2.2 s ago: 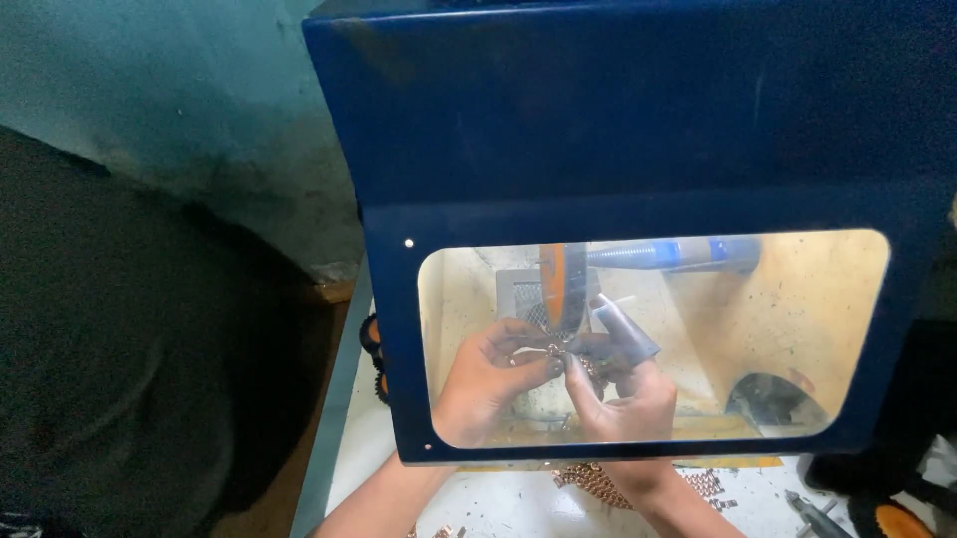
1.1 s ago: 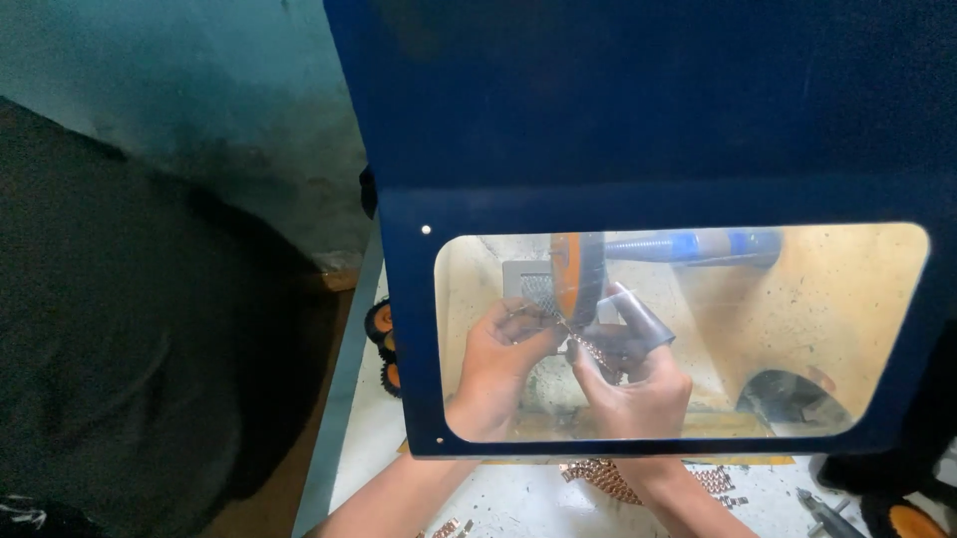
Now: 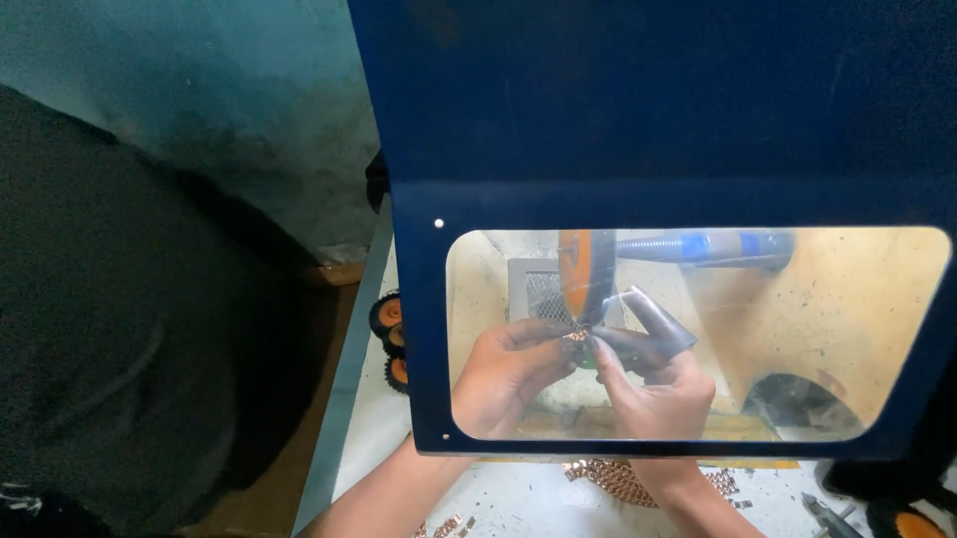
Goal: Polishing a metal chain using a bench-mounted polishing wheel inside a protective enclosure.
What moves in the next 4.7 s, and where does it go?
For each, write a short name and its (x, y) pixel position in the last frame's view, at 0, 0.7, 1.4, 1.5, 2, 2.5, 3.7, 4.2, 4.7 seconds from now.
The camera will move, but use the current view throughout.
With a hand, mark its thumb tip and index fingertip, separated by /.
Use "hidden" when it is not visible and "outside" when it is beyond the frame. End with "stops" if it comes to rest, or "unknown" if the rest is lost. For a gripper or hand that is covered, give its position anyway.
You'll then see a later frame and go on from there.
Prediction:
left hand: (573, 340)/(580, 329) (569, 341)/(575, 329) (574, 333)/(569, 325) (576, 327)/(571, 324) (570, 330)/(561, 319) (577, 341)/(571, 331) (576, 345)/(569, 329) stops
right hand: (593, 344)/(630, 297) (598, 348)/(611, 311) (584, 352)/(613, 300) (581, 348)/(617, 291) (583, 340)/(630, 286) (593, 339)/(637, 286) (589, 352)/(634, 297) (577, 343)/(620, 299) (586, 354)/(626, 303)

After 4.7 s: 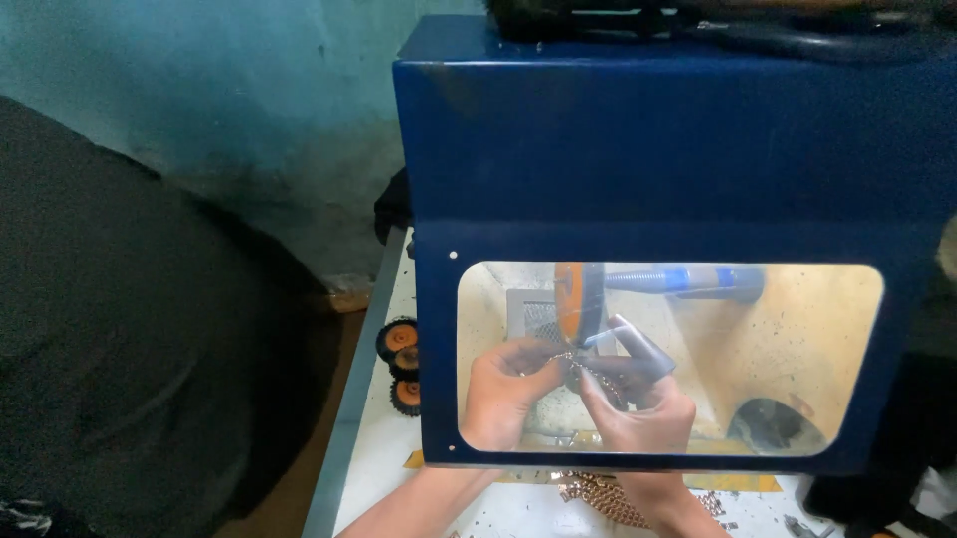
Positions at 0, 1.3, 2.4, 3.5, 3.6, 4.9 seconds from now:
right hand: (580, 377)/(616, 330) (570, 365)/(607, 318) (573, 368)/(609, 314) (572, 370)/(604, 316) (574, 369)/(601, 318) (573, 363)/(609, 313)

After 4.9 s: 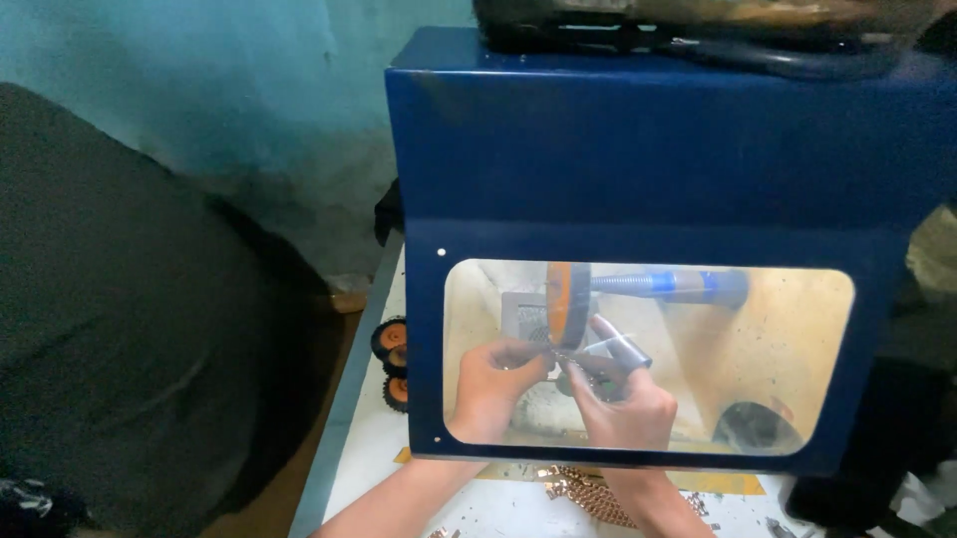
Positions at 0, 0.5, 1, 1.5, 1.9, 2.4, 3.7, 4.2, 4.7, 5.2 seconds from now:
right hand: (566, 367)/(602, 319) (557, 362)/(597, 317) (565, 374)/(604, 324) (571, 370)/(619, 321) (560, 369)/(602, 319) (571, 379)/(614, 342) (575, 377)/(615, 341) (578, 373)/(622, 330) (565, 377)/(611, 330) (581, 379)/(622, 339)

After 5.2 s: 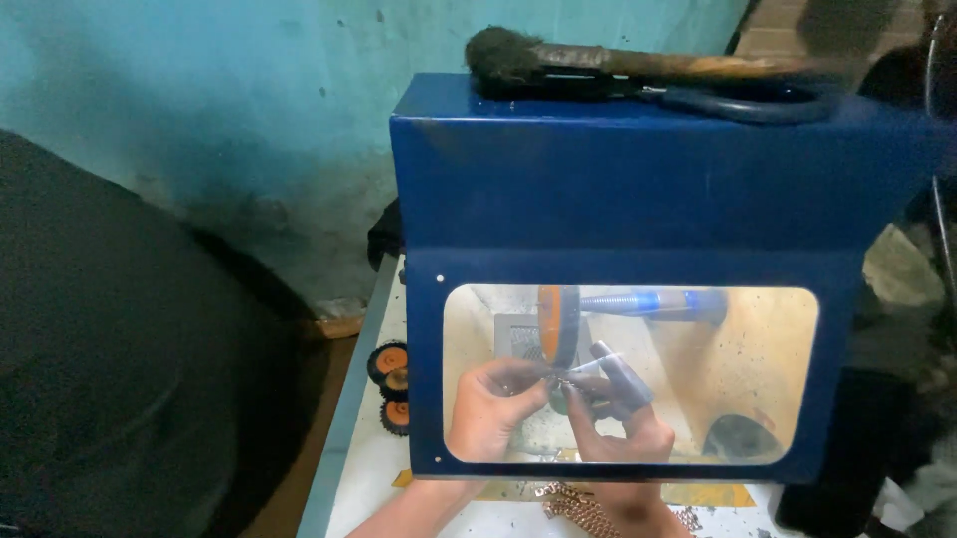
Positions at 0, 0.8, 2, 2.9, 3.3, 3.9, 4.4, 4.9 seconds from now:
right hand: (569, 396)/(606, 355) (555, 388)/(592, 345) (556, 390)/(596, 350) (563, 394)/(591, 345) (562, 388)/(592, 340) (558, 384)/(593, 341) (557, 394)/(594, 355) (559, 391)/(588, 343)

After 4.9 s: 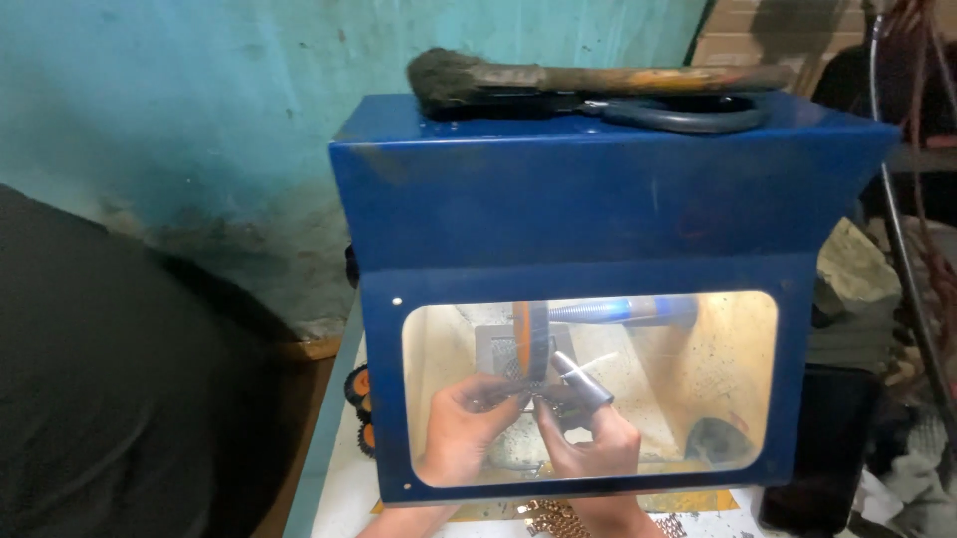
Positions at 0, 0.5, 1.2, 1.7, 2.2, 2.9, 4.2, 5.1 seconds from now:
left hand: (529, 398)/(522, 386) (527, 380)/(510, 380) (525, 390)/(512, 380) (522, 400)/(512, 377) (522, 387)/(507, 383) (520, 381)/(506, 374) (532, 373)/(512, 384) (523, 391)/(513, 378)

